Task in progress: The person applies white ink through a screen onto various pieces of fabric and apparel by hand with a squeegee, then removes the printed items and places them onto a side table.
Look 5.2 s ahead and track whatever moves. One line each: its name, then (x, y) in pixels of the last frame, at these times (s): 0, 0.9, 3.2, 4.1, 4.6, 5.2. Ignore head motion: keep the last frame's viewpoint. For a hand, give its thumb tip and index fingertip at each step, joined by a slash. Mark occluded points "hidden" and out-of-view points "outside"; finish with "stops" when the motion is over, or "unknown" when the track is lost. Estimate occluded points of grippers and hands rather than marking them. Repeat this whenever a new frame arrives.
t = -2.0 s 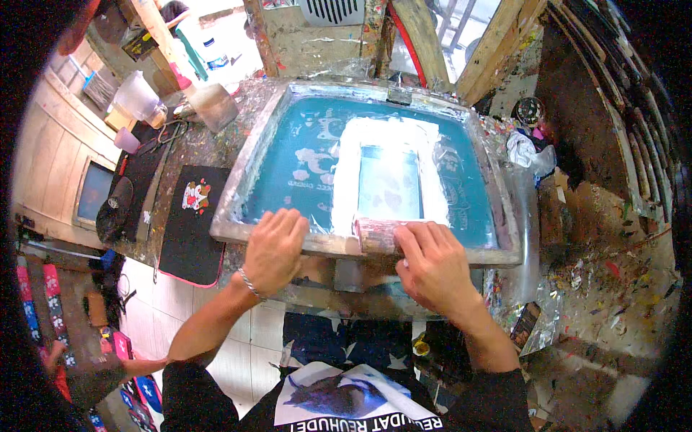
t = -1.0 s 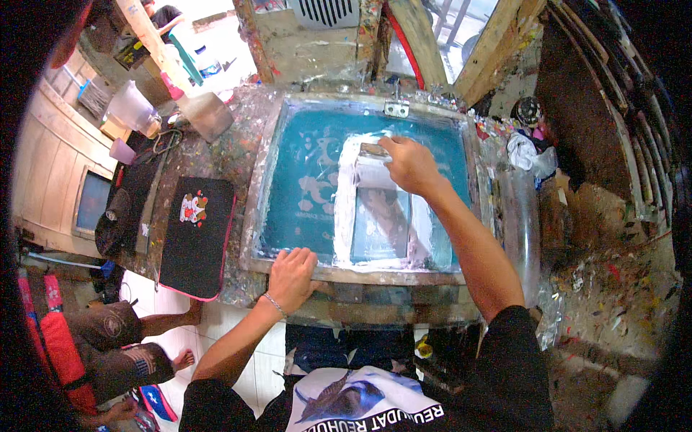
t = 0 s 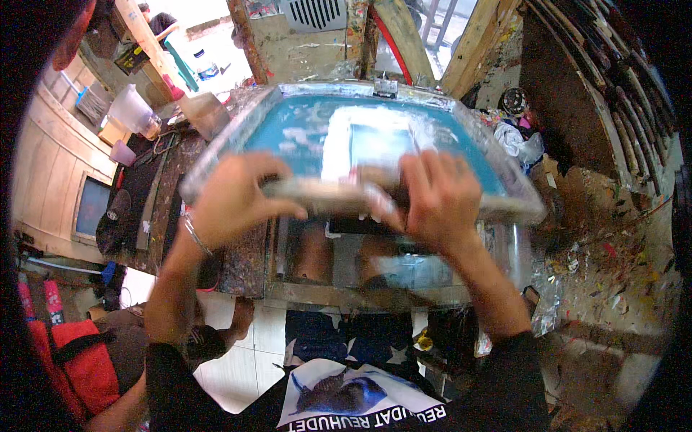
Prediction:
wooden printing screen with teal mesh: (362, 146) (387, 57) (359, 63) hidden hidden (350, 76)
black fabric piece with cartoon and white print: (362, 225) (382, 176) (93, 219) hidden hidden hidden
left hand: (296, 216)/(279, 182) (338, 195)/(329, 195) (340, 228)/(337, 191) (338, 229)/(336, 190) (339, 229)/(336, 189) (286, 88)/(268, 26)
right hand: (366, 195)/(407, 166) outside outside unknown

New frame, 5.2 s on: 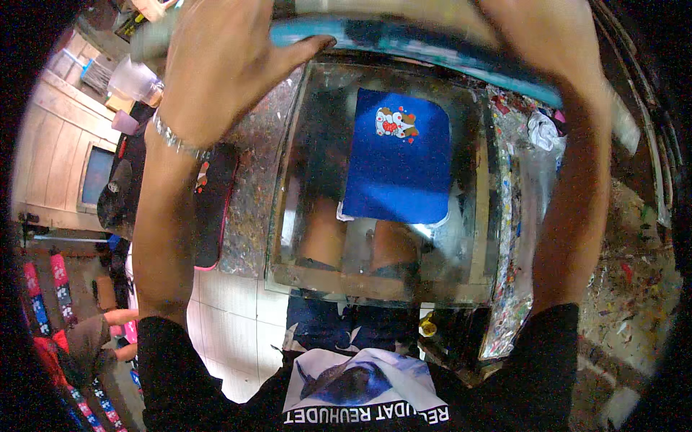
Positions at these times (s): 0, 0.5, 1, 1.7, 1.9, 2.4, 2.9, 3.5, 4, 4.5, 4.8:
wooden printing screen with teal mesh: (384, 38) (372, 149) (372, 149) (376, 153) (379, 150) (409, 32) (418, 9) (401, 12) (376, 26) (407, 29) (412, 25)
wooden squeegee: hidden (398, 172) (393, 191) (385, 221) (391, 227) outside hidden hidden hidden hidden hidden
blue fabric piece with cartoon print: (398, 157) (398, 157) (398, 157) (398, 157) (398, 157) (398, 157) (400, 155) (190, 195) (132, 213) hidden hidden
left hand: (298, 48)/outside (318, 241)/(319, 224) (320, 249)/(323, 231) (327, 255)/(323, 235) (329, 254)/(321, 233) (300, 48)/(268, 39) (357, 167)/(347, 166) (150, 181)/(143, 178) (347, 170)/(343, 145) (350, 210)/(354, 167) (347, 209)/(352, 166)
right hand: outside (409, 191)/(403, 169) (403, 198)/(400, 186) (394, 230)/(392, 219) (395, 241)/(393, 226) outside/(483, 0) outside outside outside unknown

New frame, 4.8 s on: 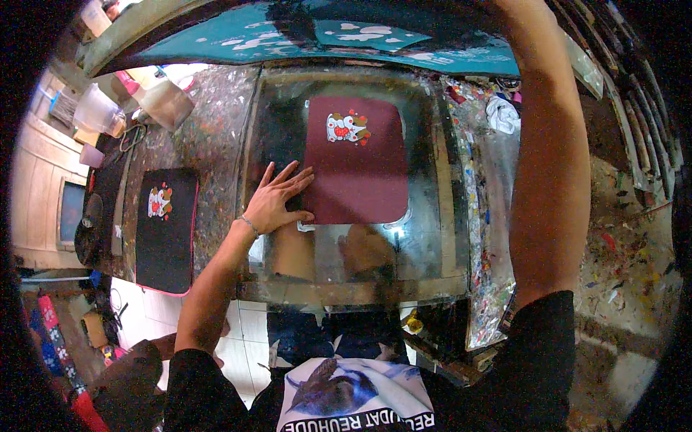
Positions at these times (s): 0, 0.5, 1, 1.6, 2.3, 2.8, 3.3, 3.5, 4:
wooden printing screen with teal mesh: (341, 30) (339, 33) (339, 33) (336, 32) (318, 35) (330, 34) (338, 35) stops

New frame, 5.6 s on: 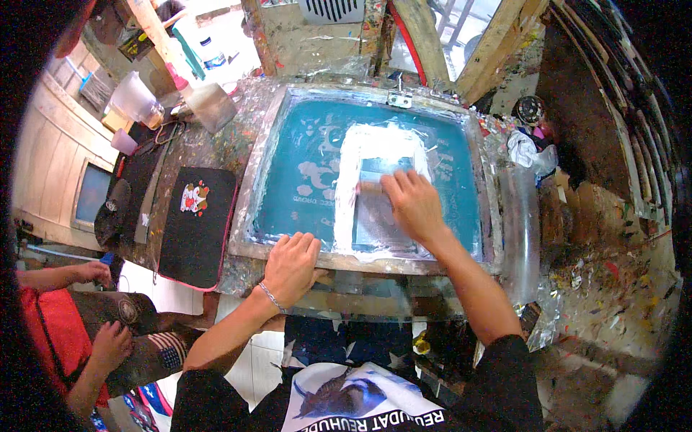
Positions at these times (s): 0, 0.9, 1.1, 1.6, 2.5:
wooden printing screen with teal mesh: (365, 178) (369, 180) (377, 167) (389, 57) (363, 55)
wooden squeegee: (385, 189) (381, 254) (393, 232) hidden hidden
maroon fabric piece with cartoon print: hidden hidden hidden (385, 186) (194, 236)
left hand: (319, 274)/(315, 251) (319, 272)/(313, 248) (314, 253)/(303, 223) (341, 201)/(337, 188) (153, 236)/(153, 232)
right hand: (393, 195)/(387, 183) (389, 268)/(387, 252) (384, 251)/(404, 227) outside outside

